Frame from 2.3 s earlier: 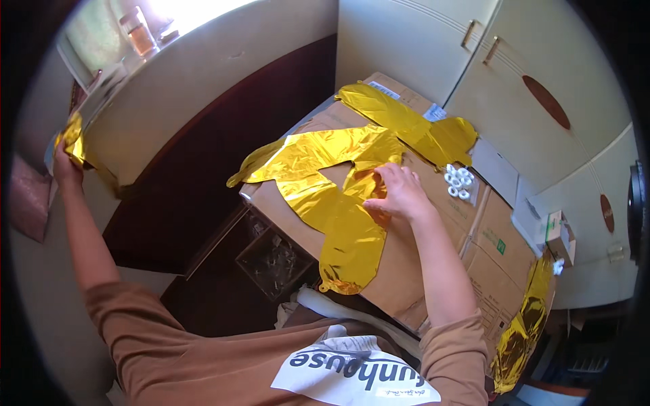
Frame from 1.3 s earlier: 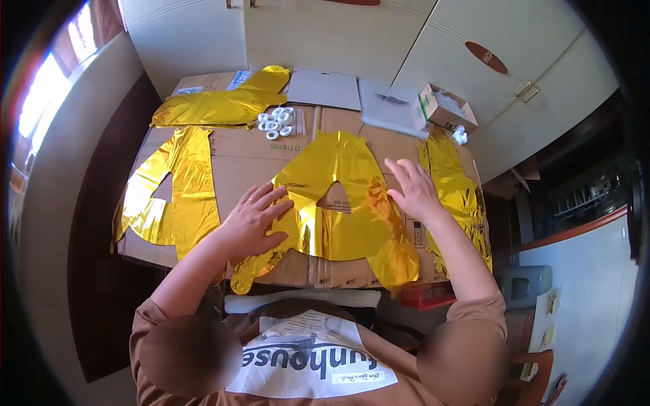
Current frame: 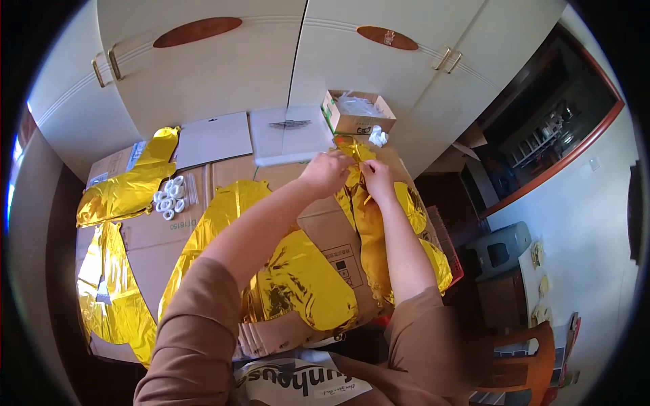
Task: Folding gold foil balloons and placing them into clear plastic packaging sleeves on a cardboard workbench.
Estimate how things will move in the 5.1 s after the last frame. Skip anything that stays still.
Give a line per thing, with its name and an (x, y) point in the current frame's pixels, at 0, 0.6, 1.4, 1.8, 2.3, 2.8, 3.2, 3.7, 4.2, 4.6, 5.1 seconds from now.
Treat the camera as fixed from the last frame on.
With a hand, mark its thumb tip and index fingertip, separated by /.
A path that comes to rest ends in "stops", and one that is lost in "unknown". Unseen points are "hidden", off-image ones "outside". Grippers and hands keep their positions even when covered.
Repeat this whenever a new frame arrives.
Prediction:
gold foil letter A balloon: (259, 259) (259, 259) (259, 259) (222, 268) (225, 278) (207, 291) stops
long gold foil balloon: (374, 213) (450, 207) (515, 290) (262, 247) (268, 260) stops
left hand: (346, 173)/(348, 163) (381, 209)/(378, 193) (394, 228)/(391, 204) (209, 285)/(204, 258) (213, 304)/(208, 272) (167, 176)/(166, 167) (176, 168)/(172, 166) (169, 157)/(166, 155) (179, 172)/(182, 171) (177, 166)/(175, 164) (158, 153)/(157, 151)
right hand: (361, 163)/(362, 165) (477, 203)/(475, 189) (544, 256)/(544, 235) (246, 163)/(253, 168) (237, 204)/(240, 192) (238, 204)/(240, 191) (218, 202)/(219, 195) (191, 178)/(193, 176) (202, 177)/(203, 175) (190, 171)/(191, 166) (182, 169)/(185, 168)

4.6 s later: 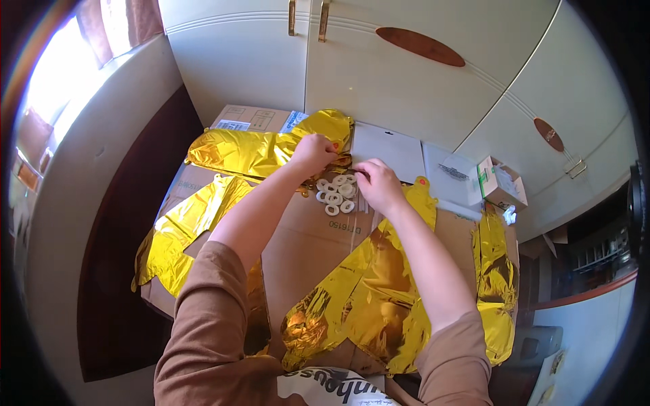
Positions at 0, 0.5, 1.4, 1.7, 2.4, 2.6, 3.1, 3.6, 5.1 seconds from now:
gold foil letter L balloon: (269, 150) (269, 150) (96, 104) (161, 132) (483, 400) (419, 339) (402, 289) (394, 292) (398, 306)
left hand: (334, 156)/(331, 153) (318, 134)/(315, 130) unknown
right hand: (358, 173)/(357, 166) (342, 164)/(343, 163) (319, 171)/(325, 157) (300, 198)/(342, 81) (525, 378)/(530, 377) outside (384, 355)/(386, 347) (390, 347)/(389, 339) (395, 369)/(394, 367)

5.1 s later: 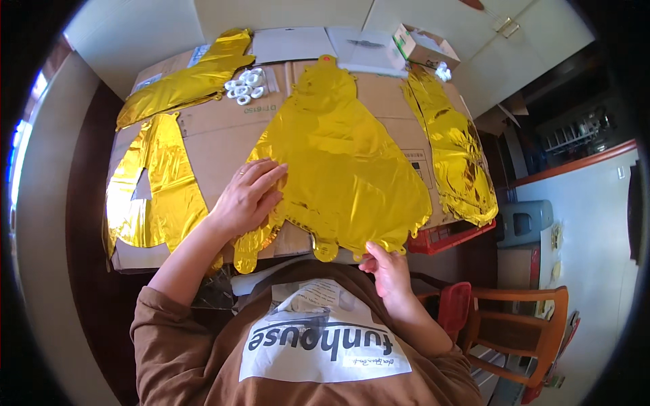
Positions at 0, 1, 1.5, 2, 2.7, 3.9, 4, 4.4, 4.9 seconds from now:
gold foil letter L balloon: (340, 167) (344, 161) (344, 160) (344, 160) (349, 165) (334, 161) (335, 161) (335, 162) (331, 157)
left hand: (275, 195)/(282, 168) (288, 203)/(288, 176) (306, 184)/(306, 157) (305, 185)/(304, 157) (320, 201)/(329, 171) (301, 197)/(328, 173) (303, 197)/(328, 173) (311, 176)/(329, 160) (347, 184)/(362, 168)
right hand: (369, 242)/(368, 241) (403, 224)/(401, 222) (400, 223)/(398, 222) (402, 219)/(399, 224) (402, 218)/(404, 234) (360, 210)/(361, 186) (359, 211)/(360, 186) (356, 216)/(359, 186) (357, 226)/(360, 191)

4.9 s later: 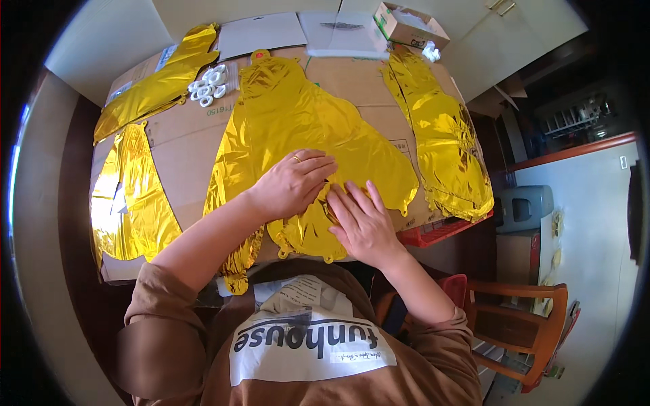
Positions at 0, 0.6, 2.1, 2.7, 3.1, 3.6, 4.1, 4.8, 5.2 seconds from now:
gold foil letter A balloon: (234, 178) (234, 178) (234, 178) (234, 178) (234, 178) (250, 173) (263, 187) (255, 191) (263, 191)
gold foil letter L balloon: (300, 154) (300, 156) (291, 153) (292, 159) (294, 160) (293, 158) (299, 169) (296, 172) (303, 174)
left hand: (319, 183)/(334, 165) (322, 181)/(333, 167) (322, 185)/(333, 173) (307, 125)/(315, 112) (308, 126)/(316, 113) (280, 106)/(284, 87) (246, 197)/(249, 168) (237, 193)/(238, 167) (278, 179)/(280, 151)
right hand: (333, 227)/(333, 191) (383, 195)/(382, 187) (327, 139)/(316, 126) (323, 142)/(317, 128) (342, 169)/(328, 154) (340, 162)/(331, 151) (342, 190)/(344, 166) (340, 185)/(339, 161) (342, 188)/(341, 166)

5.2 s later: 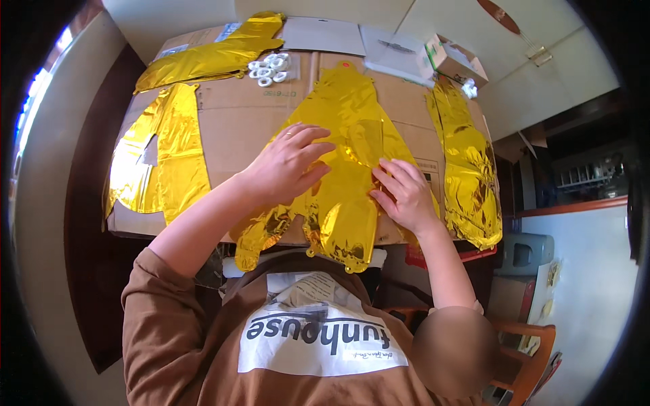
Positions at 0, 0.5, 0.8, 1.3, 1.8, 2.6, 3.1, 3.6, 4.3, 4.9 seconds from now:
gold foil letter A balloon: (310, 175) (319, 170) (325, 169) (337, 172) (336, 174) (341, 173) (336, 173) stops
left hand: (321, 170)/(329, 145) (340, 193)/(350, 156) (362, 206)/(379, 152) (355, 206)/(367, 158) (356, 208)/(368, 158) (353, 186)/(358, 143) (294, 158)/(301, 145) (295, 160)/(300, 146) (300, 147)/(308, 136) (323, 160)/(331, 120)
right hand: (373, 192)/(378, 172) (394, 194)/(397, 178) (398, 205)/(404, 191) (416, 229)/(437, 218) (414, 234)/(425, 213) (431, 211)/(437, 195) (376, 125)/(371, 114) (378, 125)/(373, 114) (378, 121)/(372, 111) (381, 254)/(384, 256)

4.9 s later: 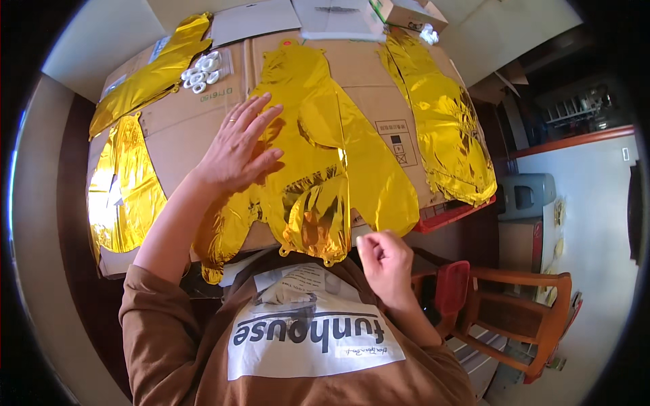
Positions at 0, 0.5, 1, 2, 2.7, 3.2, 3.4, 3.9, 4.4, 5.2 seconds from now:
gold foil letter A balloon: (303, 162) (303, 162) (303, 162) (306, 164) (298, 159) (292, 157) stops
gold foil letter L balloon: (308, 154) (306, 157) (302, 159) (304, 157) (303, 155) (300, 146) (299, 145) (299, 144) (299, 149) (299, 150)
left hand: (275, 150)/(275, 106) (275, 139)/(268, 101) (275, 137)/(270, 99) (316, 188)/(323, 142) (315, 189)/(320, 141) (292, 187)/(315, 138) (295, 190)/(310, 135) (290, 184)/(314, 143) (328, 125)/(339, 109) (327, 123)/(335, 106)
right hand: (362, 236)/(366, 237) (334, 238)/(330, 250) (339, 241)/(333, 247) (396, 220)/(384, 225) (351, 215)/(361, 210) (361, 141)/(363, 124) (338, 145)/(335, 122) (341, 149)/(333, 123) (333, 160)/(332, 124) (332, 172)/(332, 143)

